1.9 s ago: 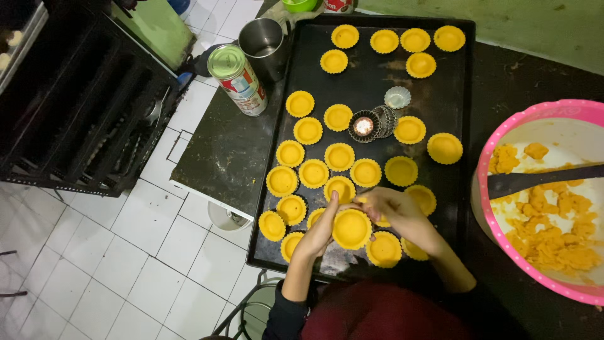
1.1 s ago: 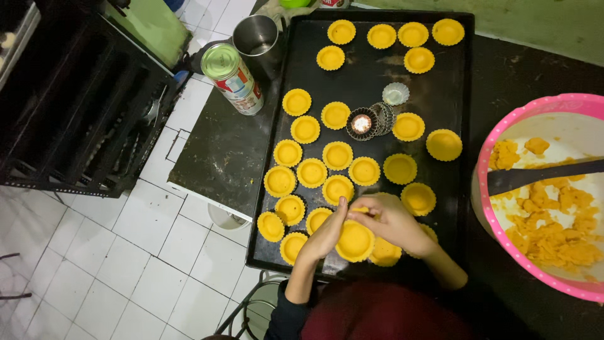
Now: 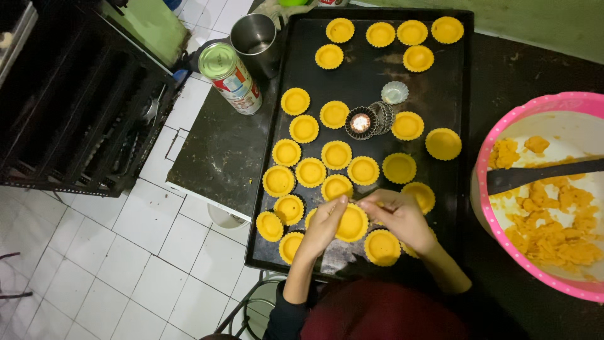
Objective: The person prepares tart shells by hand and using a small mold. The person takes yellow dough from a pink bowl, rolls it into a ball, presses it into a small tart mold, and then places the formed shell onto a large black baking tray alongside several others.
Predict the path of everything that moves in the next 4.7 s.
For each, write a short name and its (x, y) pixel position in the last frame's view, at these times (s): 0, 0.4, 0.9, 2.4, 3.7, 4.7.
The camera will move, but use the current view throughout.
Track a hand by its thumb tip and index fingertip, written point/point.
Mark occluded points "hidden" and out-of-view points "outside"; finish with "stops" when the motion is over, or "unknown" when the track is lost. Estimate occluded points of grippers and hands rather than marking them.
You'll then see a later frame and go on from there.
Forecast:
fluted tart mold lined with yellow dough: (350, 223) (346, 212) (348, 222) hidden (349, 252) (349, 252)
fluted metal tart mold: (361, 123) (361, 123) (361, 123) (357, 130) (357, 190) (390, 201)
lump of yellow dough: hidden hidden hidden (533, 236) (566, 184) (390, 203)
left hand: (343, 195)/(359, 202) (330, 189)/(340, 192) (340, 195)/(349, 205) (350, 119)/(352, 112) (339, 177)/(350, 170) (391, 192)/(398, 188)
right hand: (362, 204)/(356, 205) (348, 225)/(355, 191) (360, 208)/(357, 210) (517, 239)/(540, 233) (560, 173)/(547, 170) (533, 223)/(550, 203)

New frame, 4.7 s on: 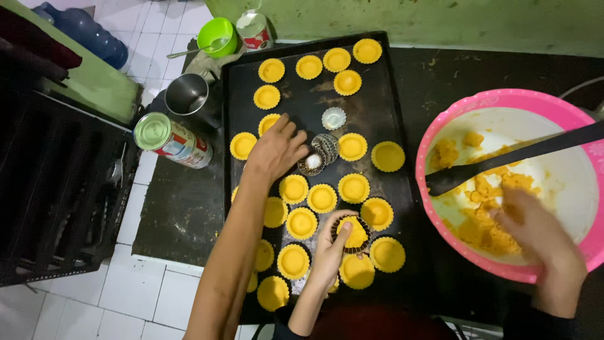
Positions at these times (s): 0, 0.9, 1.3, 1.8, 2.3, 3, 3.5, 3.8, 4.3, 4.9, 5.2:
fluted metal tart mold: (350, 232) (359, 228) (350, 232) (349, 232) (357, 230) (332, 238) (336, 233) (336, 227) (334, 229) (334, 219) (338, 220)
lump of yellow dough: (352, 232) (358, 227) (351, 233) (351, 230) (361, 228) (337, 233) (339, 226) (338, 221) (338, 223) (337, 214) (342, 215)
left hand: (350, 222)/(357, 215) (365, 225)/(365, 212) (350, 218)/(358, 216) (346, 219)/(356, 212) (355, 218)/(364, 209) (337, 220)/(344, 212) (328, 230)/(327, 208) (333, 228)/(324, 215) (325, 236)/(314, 211) (318, 226)/(318, 221) (322, 228)/(321, 213)
right hand: (491, 213)/(501, 189) (467, 231)/(452, 209) (456, 230)/(473, 239) (473, 219)/(470, 222) (474, 194)/(456, 185) (380, 202)/(375, 196) (343, 226)/(338, 209) (344, 212)/(360, 224) (343, 210)/(349, 215) (345, 203)/(359, 202) (348, 201)/(364, 207)

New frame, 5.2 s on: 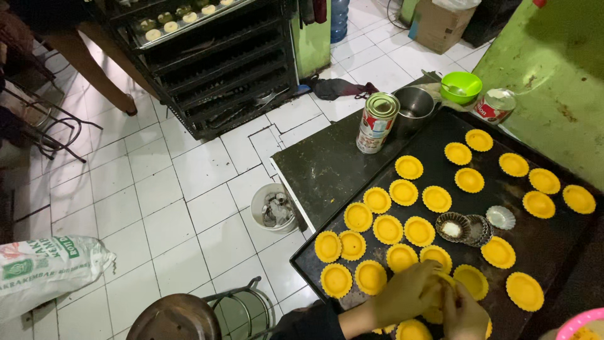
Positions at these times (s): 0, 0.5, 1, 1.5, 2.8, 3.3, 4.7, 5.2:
fluted metal tart mold: (441, 290) (437, 292) (436, 294) (434, 296) (441, 305) (446, 305) (439, 307) (438, 307)
lump of yellow dough: (441, 290) (437, 292) (436, 294) (434, 296) (441, 305) (446, 305) (439, 307) (438, 307)
left hand: (436, 282)/(439, 271) (439, 281)/(430, 275) (429, 279)/(432, 278) (425, 282)/(437, 265) (428, 294)/(450, 270) (431, 298)/(453, 270) (431, 299)/(443, 256) (433, 300)/(447, 268)
right hand: (446, 286)/(452, 305) (442, 287)/(442, 292) (440, 290)/(444, 286) (435, 290)/(444, 280) (442, 299)/(447, 292) (447, 297)/(451, 297) (439, 296)/(443, 292) (441, 301)/(446, 292)

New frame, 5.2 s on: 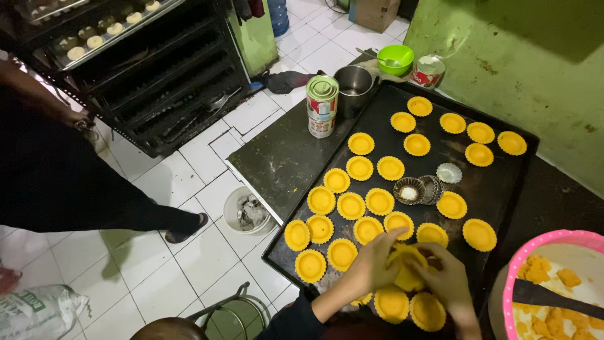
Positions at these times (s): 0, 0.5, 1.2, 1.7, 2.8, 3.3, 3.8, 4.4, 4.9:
fluted metal tart mold: (407, 267) (399, 260) (399, 280) (389, 251) (384, 256) (386, 255) (386, 257) (385, 246) (389, 248)
lump of yellow dough: (407, 267) (399, 260) (399, 280) (389, 251) (384, 256) (386, 255) (386, 257) (385, 246) (389, 248)
left hand: (398, 262)/(407, 230) (392, 259)/(398, 254) (398, 272)/(388, 273) (385, 227)/(396, 226) (380, 233)/(392, 237) (380, 230)/(387, 237) (382, 230)/(397, 234) (393, 244)/(401, 232) (377, 226)/(397, 231)
right hand: (410, 262)/(413, 252) (396, 264)/(402, 240) (415, 260)/(407, 257) (416, 248)/(406, 241) (392, 258)/(397, 244) (393, 256)/(399, 239) (421, 241)/(405, 243) outside (388, 249)/(402, 235)

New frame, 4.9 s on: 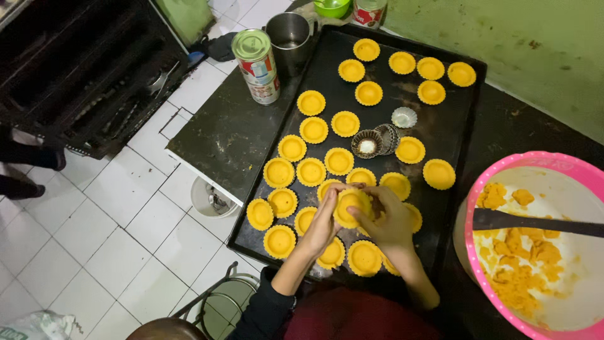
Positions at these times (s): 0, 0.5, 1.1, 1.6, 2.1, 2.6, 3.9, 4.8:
fluted metal tart mold: (351, 208) (350, 218) (351, 229) (349, 223) (352, 217) (348, 232) (379, 257) (377, 269)
lump of yellow dough: (351, 208) (350, 218) (351, 229) (349, 223) (352, 217) (348, 232) (379, 257) (377, 269)
left hand: (335, 189)/(357, 189) (343, 191)/(355, 188) (345, 186)/(367, 199) (340, 187)/(362, 200) (341, 187)/(359, 192) (340, 201)/(362, 206) (370, 261)/(366, 252) (370, 280)/(351, 247)
right hand: (351, 209)/(363, 191) (348, 207)/(353, 199) (352, 216)/(350, 208) (354, 211)/(357, 201) (350, 204)/(358, 196) (351, 217)/(352, 207) (374, 241)/(383, 241) (371, 250)/(373, 242)

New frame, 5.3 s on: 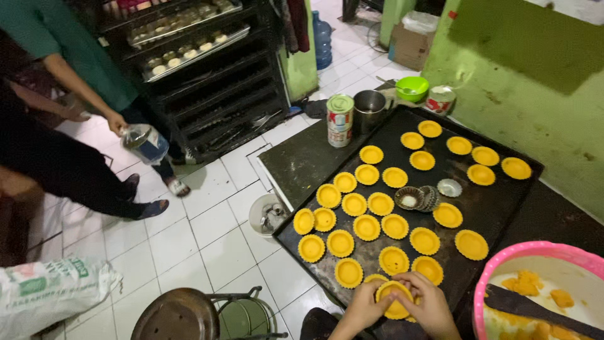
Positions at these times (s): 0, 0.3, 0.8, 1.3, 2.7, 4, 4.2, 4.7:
fluted metal tart mold: (394, 299) (392, 309) (382, 299) (387, 321) (375, 287) (391, 284) (388, 283) (385, 285)
lump of yellow dough: (394, 299) (392, 309) (382, 299) (387, 321) (375, 287) (391, 284) (388, 283) (385, 285)
left hand: (395, 293)/(393, 291) (396, 306)/(395, 294) (384, 289)/(389, 290) (391, 323)/(394, 319) (367, 265)/(374, 280) (383, 265)/(384, 269) (377, 266)/(377, 268) (374, 265)/(375, 265)
right hand: (393, 291)/(393, 283) (390, 295)/(392, 292) (392, 305)/(391, 276) (396, 302)/(388, 301) (381, 289)/(383, 273) (462, 298)/(443, 310) (409, 284)/(410, 295) (393, 290)/(396, 283)

